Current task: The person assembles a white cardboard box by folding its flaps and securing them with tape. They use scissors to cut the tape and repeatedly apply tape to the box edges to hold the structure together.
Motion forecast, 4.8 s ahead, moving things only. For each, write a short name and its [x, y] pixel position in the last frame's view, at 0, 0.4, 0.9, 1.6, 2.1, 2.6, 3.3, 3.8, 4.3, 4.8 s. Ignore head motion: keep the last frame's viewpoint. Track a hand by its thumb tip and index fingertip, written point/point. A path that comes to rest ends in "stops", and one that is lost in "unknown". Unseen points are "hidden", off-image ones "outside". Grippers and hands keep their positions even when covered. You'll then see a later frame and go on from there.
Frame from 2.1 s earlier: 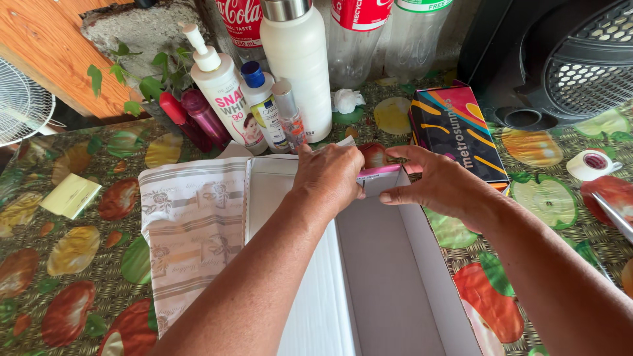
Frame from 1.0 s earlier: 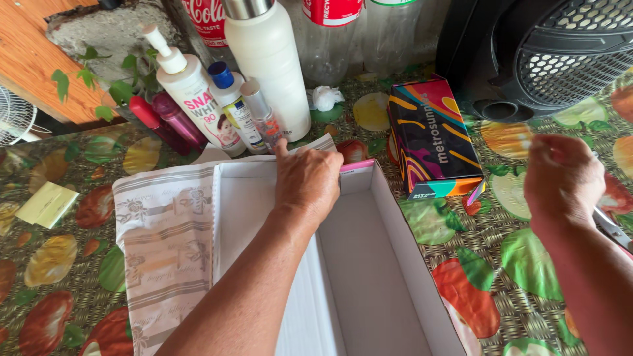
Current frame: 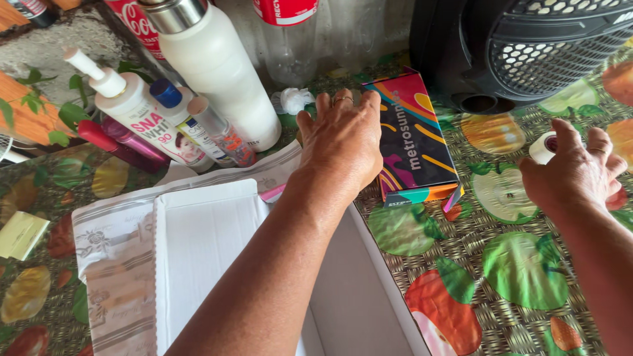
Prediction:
white cardboard box with pink edge: [302, 277] [302, 277] [302, 277] [302, 277] [302, 277] [302, 277] [302, 277] [302, 277] [308, 291] [315, 296]
roll of clear tape: [545, 147] [543, 149] [442, 106] [274, 205] [262, 223] [265, 228] [279, 242] [287, 254] [286, 242] [279, 236]
left hand: [362, 144]/[368, 109] [372, 151]/[376, 107] [394, 100]/[386, 96] [288, 171]/[303, 160] [284, 177]/[299, 176] [285, 191]/[304, 187] [309, 208]/[312, 217] [288, 201]/[295, 194] [292, 189]/[293, 179] [298, 183]/[305, 179]
right hand: [519, 166]/[549, 128] [527, 164]/[546, 129] [431, 124]/[459, 64] [320, 206]/[303, 126] [311, 208]/[296, 173] [326, 198]/[325, 198] [331, 195]/[331, 195] [323, 214]/[324, 206] [320, 217]/[324, 204] [320, 216]/[323, 211]

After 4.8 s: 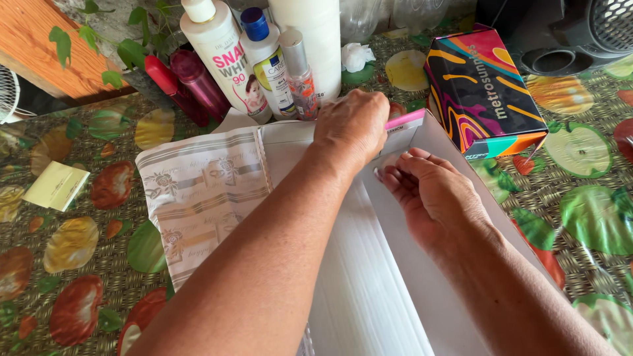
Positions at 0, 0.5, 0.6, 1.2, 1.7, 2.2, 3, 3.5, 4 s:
roll of clear tape: [390, 164] [387, 160] hidden hidden hidden hidden [398, 153] stops
left hand: [378, 125]/[383, 122] [376, 129]/[385, 128] [374, 131]/[380, 132] [375, 126]/[387, 123] [377, 127]/[385, 125] [375, 144]/[387, 133] [384, 162]/[383, 136] [388, 154]/[380, 135] [392, 147]/[384, 131]
right hand: [407, 156]/[406, 154] [402, 148]/[406, 143] [401, 145]/[405, 141] [409, 144]/[416, 141] [402, 137]/[405, 137] [399, 138]/[399, 132] [420, 145]/[401, 126] [405, 155]/[405, 140] [412, 168]/[393, 132]

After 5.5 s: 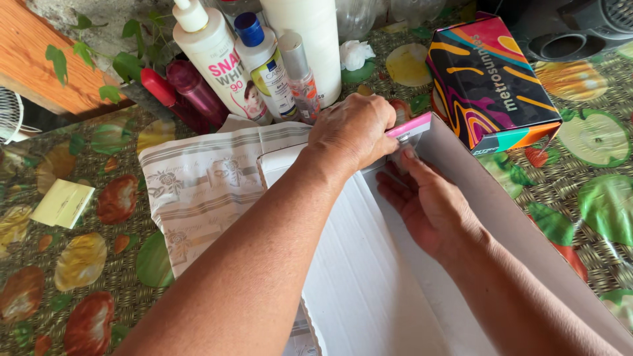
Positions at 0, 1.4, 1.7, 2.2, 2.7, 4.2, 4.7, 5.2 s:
roll of clear tape: [400, 161] [402, 163] [401, 166] [402, 163] [402, 165] [397, 171] [400, 171] [402, 175]
left hand: [391, 145]/[384, 135] [392, 139]/[386, 134] [393, 143]/[392, 132] [392, 141]/[387, 135] [390, 135]/[394, 130] [384, 134]/[394, 128] stops
right hand: [407, 149]/[398, 152] [412, 153]/[396, 157] [407, 147]/[392, 155] [411, 151]/[397, 155] [404, 156]/[392, 158] [396, 156]/[390, 166] [397, 155]/[389, 166] [396, 156]/[390, 173]

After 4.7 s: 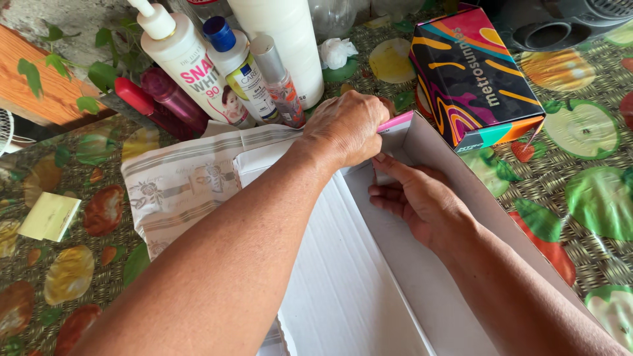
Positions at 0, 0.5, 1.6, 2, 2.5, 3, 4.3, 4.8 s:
white cardboard box with pink edge: [381, 245] [381, 249] [381, 256] [383, 257] [377, 268] stops
roll of clear tape: [384, 172] [386, 176] [385, 179] [388, 179] [388, 173] [389, 167] [403, 153] [395, 162]
left hand: [367, 136]/[378, 130] [364, 135]/[375, 131] [386, 136]/[373, 131] [393, 146]/[372, 129] [378, 142]/[389, 116] [370, 156]/[377, 175] [391, 143]/[392, 135] [379, 139]/[388, 138]
right hand: [379, 157]/[373, 168] [377, 157]/[375, 175] [383, 173]/[380, 174] [386, 170]/[383, 171] [386, 165]/[374, 170] [384, 162]/[375, 174] outside outside

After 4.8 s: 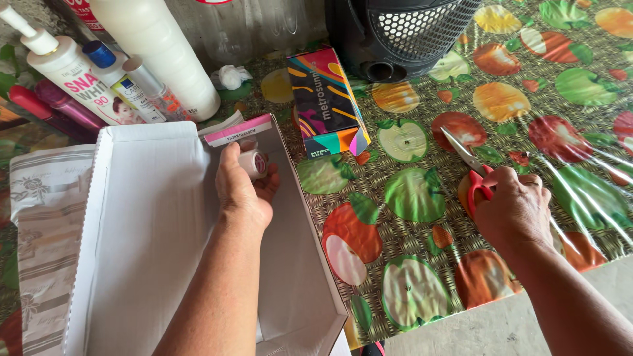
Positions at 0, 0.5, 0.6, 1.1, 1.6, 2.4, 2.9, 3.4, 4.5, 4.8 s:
roll of clear tape: [254, 164] [251, 172] [251, 171] [254, 175] [254, 177] [255, 178] stops
red-handled scissors: [483, 176] [474, 181] [470, 180] [395, 152] [319, 140] [311, 129] [297, 124] [297, 126] [290, 135] [288, 134]
left hand: [234, 143]/[251, 144] [241, 141]/[248, 151] [243, 143]/[248, 149] [246, 146]/[248, 153] [245, 152]/[248, 157] [245, 154]/[250, 158] [246, 154]/[250, 160] [248, 156]/[253, 161] stops
right hand: [474, 195]/[487, 181] [463, 207]/[485, 177] [457, 202]/[483, 177] [437, 149]/[395, 148] [316, 165]/[326, 157] [301, 132]/[313, 149] [286, 131]/[297, 144] [285, 138]/[299, 143] [278, 158]/[299, 146] [279, 153]/[299, 147]

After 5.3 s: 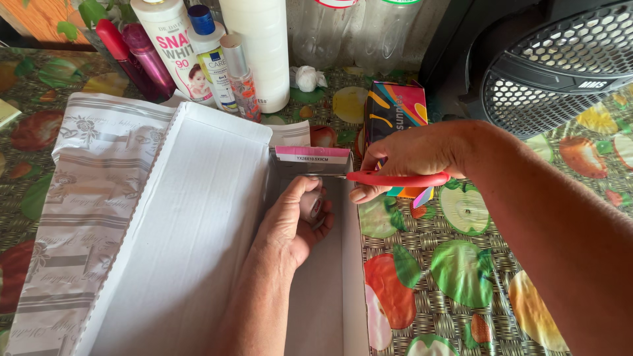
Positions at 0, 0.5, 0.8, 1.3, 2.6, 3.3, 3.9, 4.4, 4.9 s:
white cardboard box with pink edge: [239, 249] [239, 249] [239, 249] [239, 249] [239, 249] [239, 249] [239, 249] [250, 243] [255, 239]
roll of clear tape: [312, 206] [311, 214] [308, 215] [436, 177] hidden hidden [443, 235] hidden hidden
red-handled scissors: [366, 178] [371, 190] [395, 188] [474, 186] [481, 206] [490, 219] stops
left hand: [314, 180]/[315, 184] [316, 189]/[316, 196] [320, 186]/[321, 194] [458, 155]/[456, 153] [437, 243]/[439, 228] [439, 240]/[442, 229] [318, 123]/[312, 113] [308, 171]/[303, 151] [315, 173]/[313, 157]
right hand: [356, 202]/[368, 188] [349, 218]/[368, 203] [400, 214]/[392, 198] [452, 201]/[472, 181] [468, 233]/[501, 202] [460, 159]/[469, 135] [386, 146]/[388, 125] [337, 190]/[357, 150] [345, 196]/[354, 155]

